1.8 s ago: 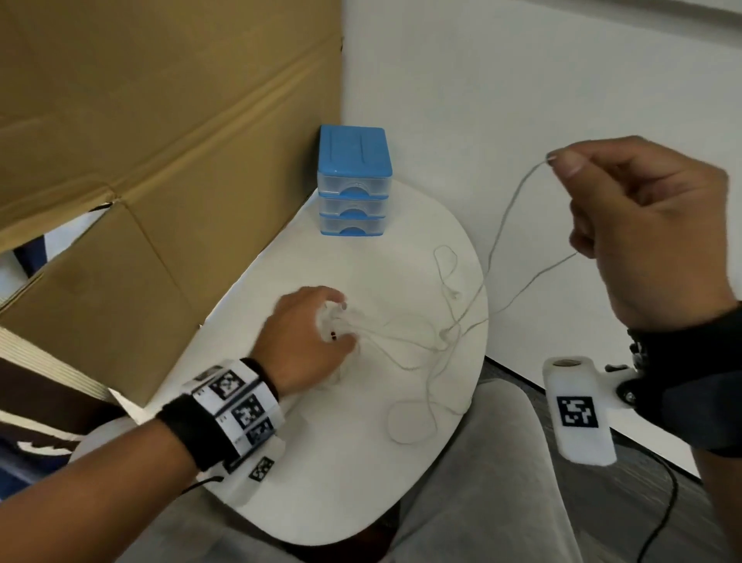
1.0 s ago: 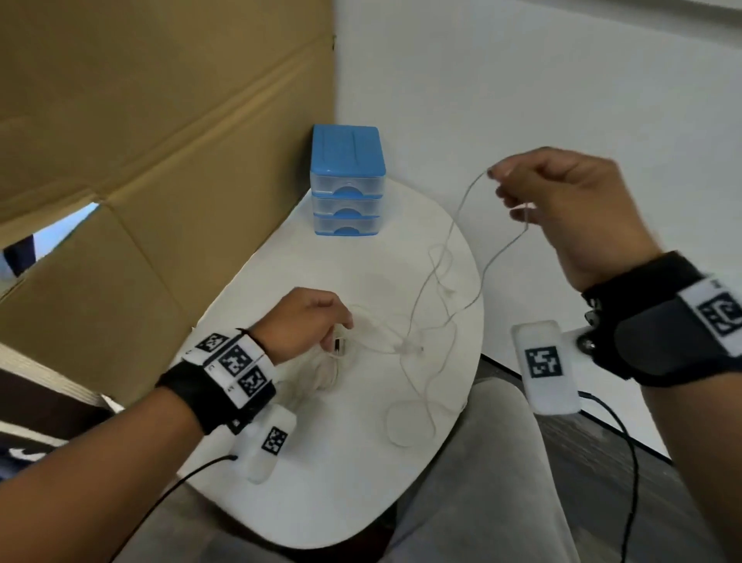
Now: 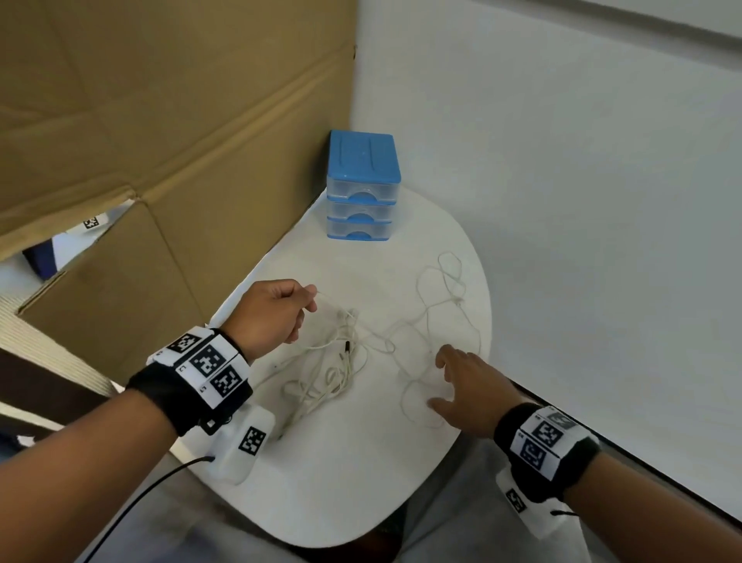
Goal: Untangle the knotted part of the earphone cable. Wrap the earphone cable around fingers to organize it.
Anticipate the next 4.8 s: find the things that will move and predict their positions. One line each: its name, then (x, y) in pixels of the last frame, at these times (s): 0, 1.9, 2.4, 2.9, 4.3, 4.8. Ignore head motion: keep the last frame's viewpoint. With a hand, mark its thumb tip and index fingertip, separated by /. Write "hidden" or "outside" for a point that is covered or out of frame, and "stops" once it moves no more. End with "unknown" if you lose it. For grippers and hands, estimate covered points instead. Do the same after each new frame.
white earphones with thin cable: (429, 331) (598, 200) (518, 238) (488, 237) (440, 284) (424, 312)
left hand: (312, 284)/(312, 313) (659, 225)/(604, 190) (339, 224)/(351, 254) (472, 190)/(441, 200) (401, 251)/(406, 244) (420, 307)/(418, 348)
right hand: (427, 398)/(436, 365) (556, 211)/(553, 202) outside (507, 186)/(513, 228) (479, 258)/(447, 222) (457, 324)/(487, 268)

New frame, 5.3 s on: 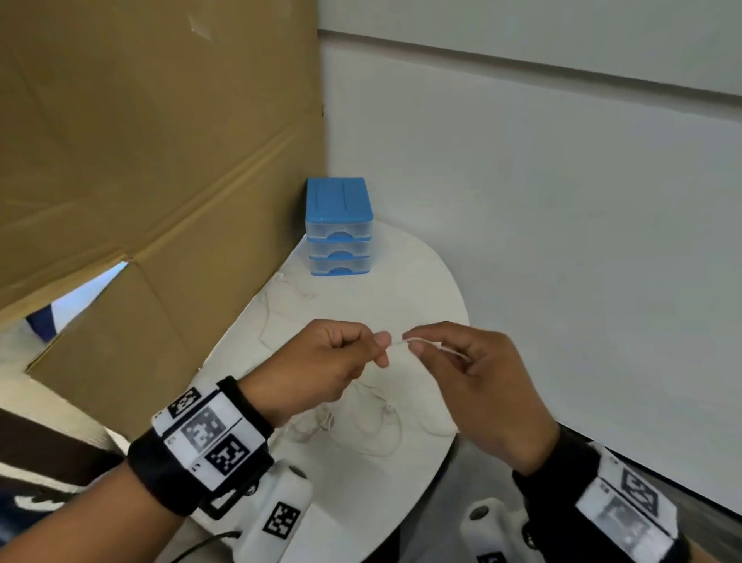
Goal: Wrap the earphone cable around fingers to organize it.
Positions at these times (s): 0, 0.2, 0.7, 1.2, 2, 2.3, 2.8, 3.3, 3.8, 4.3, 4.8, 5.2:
white earphones with thin cable: (400, 341) (419, 335) (385, 362) (361, 372) (419, 376) (394, 364) (398, 382) (388, 451) (357, 395) (385, 390) (389, 380) (356, 330)
left hand: (390, 332)/(383, 370) (393, 342)/(390, 382) (390, 338)/(413, 356) (377, 322)/(396, 319) (422, 371)/(444, 385) (389, 344)/(419, 351) (384, 376)/(414, 391) (394, 441)/(401, 473) (353, 364)/(373, 369) (385, 362)/(411, 383) (364, 338)/(410, 390) (282, 265)/(380, 307)
right hand: (411, 339)/(401, 341) (461, 310)/(452, 307) (405, 349)/(389, 336) (358, 407)/(355, 425) (433, 331)/(427, 347) (407, 376)/(404, 399) (417, 348)/(407, 357) (417, 376)/(412, 377) (358, 445)/(357, 463) (404, 377)/(394, 387) (421, 348)/(411, 367) (373, 407)/(366, 424)

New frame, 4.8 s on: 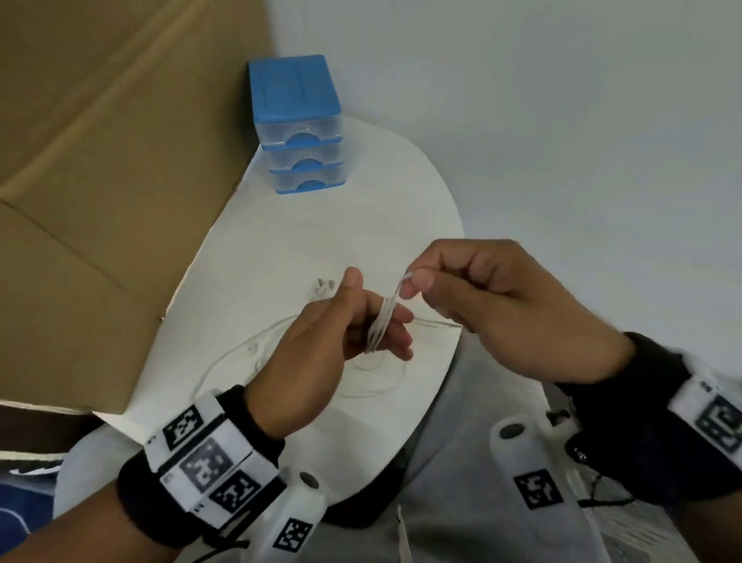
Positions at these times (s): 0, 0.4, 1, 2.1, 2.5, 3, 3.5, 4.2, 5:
white earphones with thin cable: (384, 319) (335, 263) (373, 296) (336, 262) (323, 250) (388, 311) (361, 321) (369, 326) (375, 326)
left hand: (347, 273)/(410, 324) (211, 184)/(363, 230) (330, 219)/(413, 303) (329, 209)/(364, 248) (304, 214)/(349, 211) (388, 271)/(422, 310) (359, 276)/(357, 306) (367, 294)/(349, 327) (361, 286)/(368, 334)
right hand: (421, 277)/(411, 302) (368, 349)/(362, 368) (413, 261)/(402, 288) (363, 246)/(319, 201) (384, 332)/(374, 350) (416, 295)/(410, 314) (363, 351)/(365, 361) (371, 339)/(353, 348) (377, 329)/(376, 357)

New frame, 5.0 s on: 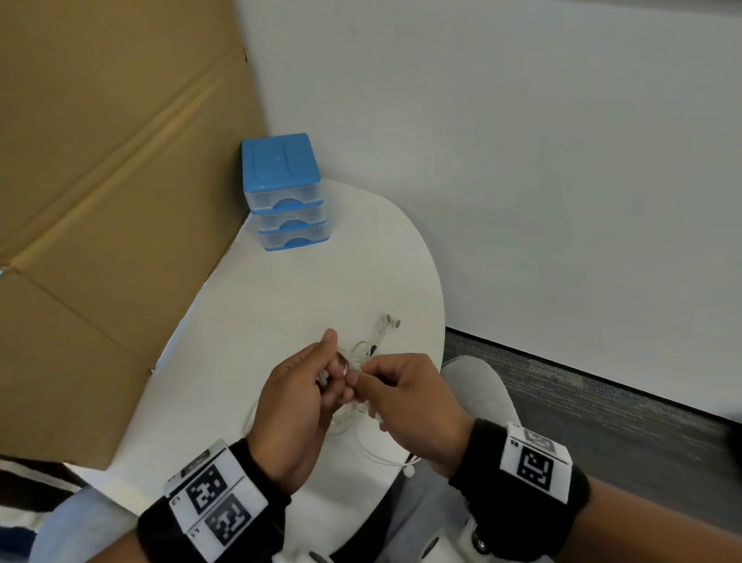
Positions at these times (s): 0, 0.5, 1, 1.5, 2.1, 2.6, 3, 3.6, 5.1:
white earphones with thin cable: (345, 369) (355, 347) (351, 348) (363, 358) (368, 366) (355, 365) (349, 366) (361, 346) (350, 358)
left hand: (332, 332)/(338, 376) (348, 337)/(362, 350) (340, 323)/(352, 346) (353, 332)/(360, 367) (354, 335)/(360, 375) (335, 331)/(327, 371) (328, 327)/(319, 369) (346, 326)/(352, 361) (335, 330)/(321, 368)
right hand: (349, 372)/(349, 399) (369, 332)/(370, 353) (359, 365)/(353, 370) (371, 336)/(380, 331) (361, 353)/(363, 357) (363, 350)/(369, 349) (356, 353)/(364, 352) (370, 333)/(358, 332) (363, 384)/(372, 376)

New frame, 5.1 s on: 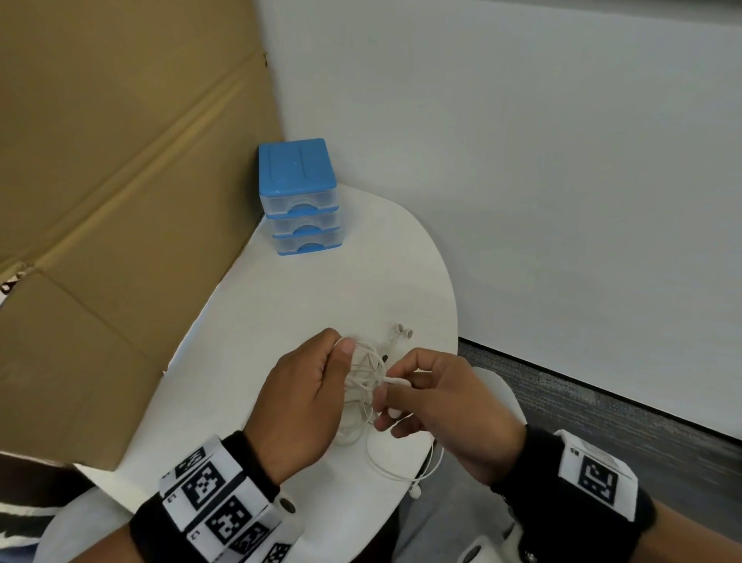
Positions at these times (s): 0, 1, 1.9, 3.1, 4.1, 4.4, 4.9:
white earphones with thin cable: (366, 371) (372, 283) (363, 277) stops
white earphones with thick cable: (388, 453) (388, 453) (388, 453) (353, 293) (347, 237) (364, 255) (371, 275)
white earphones with dark details: (393, 344) (393, 344) (393, 344) (346, 297) (357, 240) (358, 250) (362, 278)
left hand: (350, 341)/(334, 378) (361, 286)/(361, 294) (378, 312)/(349, 333) (337, 250)/(328, 273) (358, 203)/(353, 230) (363, 229)/(340, 252) (325, 204)/(335, 237)
right hand: (375, 396)/(385, 389) (380, 282)/(388, 274) (391, 293)/(395, 297) (387, 312)/(401, 317) (373, 193)/(371, 212) (409, 204)/(388, 205) (442, 98)/(436, 149)

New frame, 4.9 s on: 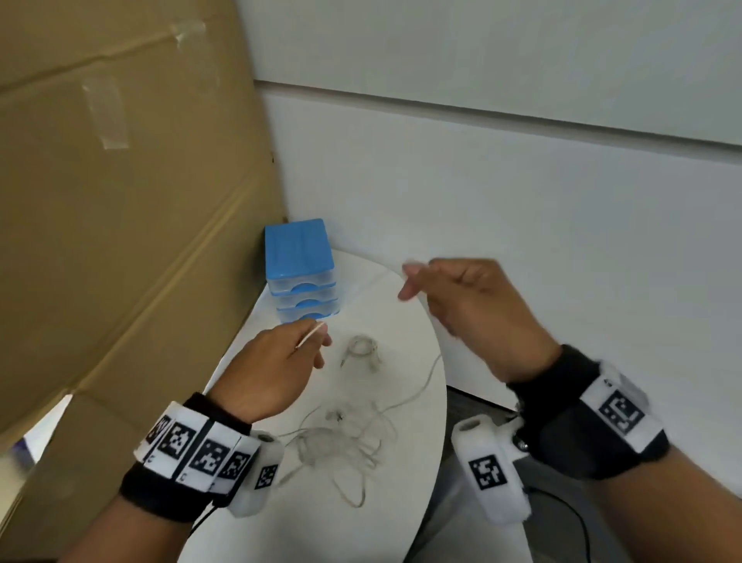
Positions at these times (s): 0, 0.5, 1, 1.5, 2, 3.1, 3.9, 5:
white earphones with thick cable: (359, 383) (332, 271) (276, 248) (272, 259) (242, 316) (298, 439) (326, 417) (285, 425)
left hand: (320, 322)/(329, 347) (393, 374)/(400, 392) (313, 137)/(347, 200) (262, 247)/(280, 267) (265, 340)/(284, 353) (314, 397)/(311, 423) (331, 405)/(342, 415) (288, 360)/(300, 365)
right hand: (410, 265)/(407, 301) (305, 116)/(301, 178) (333, 345)/(325, 344) (352, 258)/(362, 314) (306, 268)/(317, 309) (310, 399)/(309, 404) (354, 358)/(348, 357) (305, 477)/(296, 488)

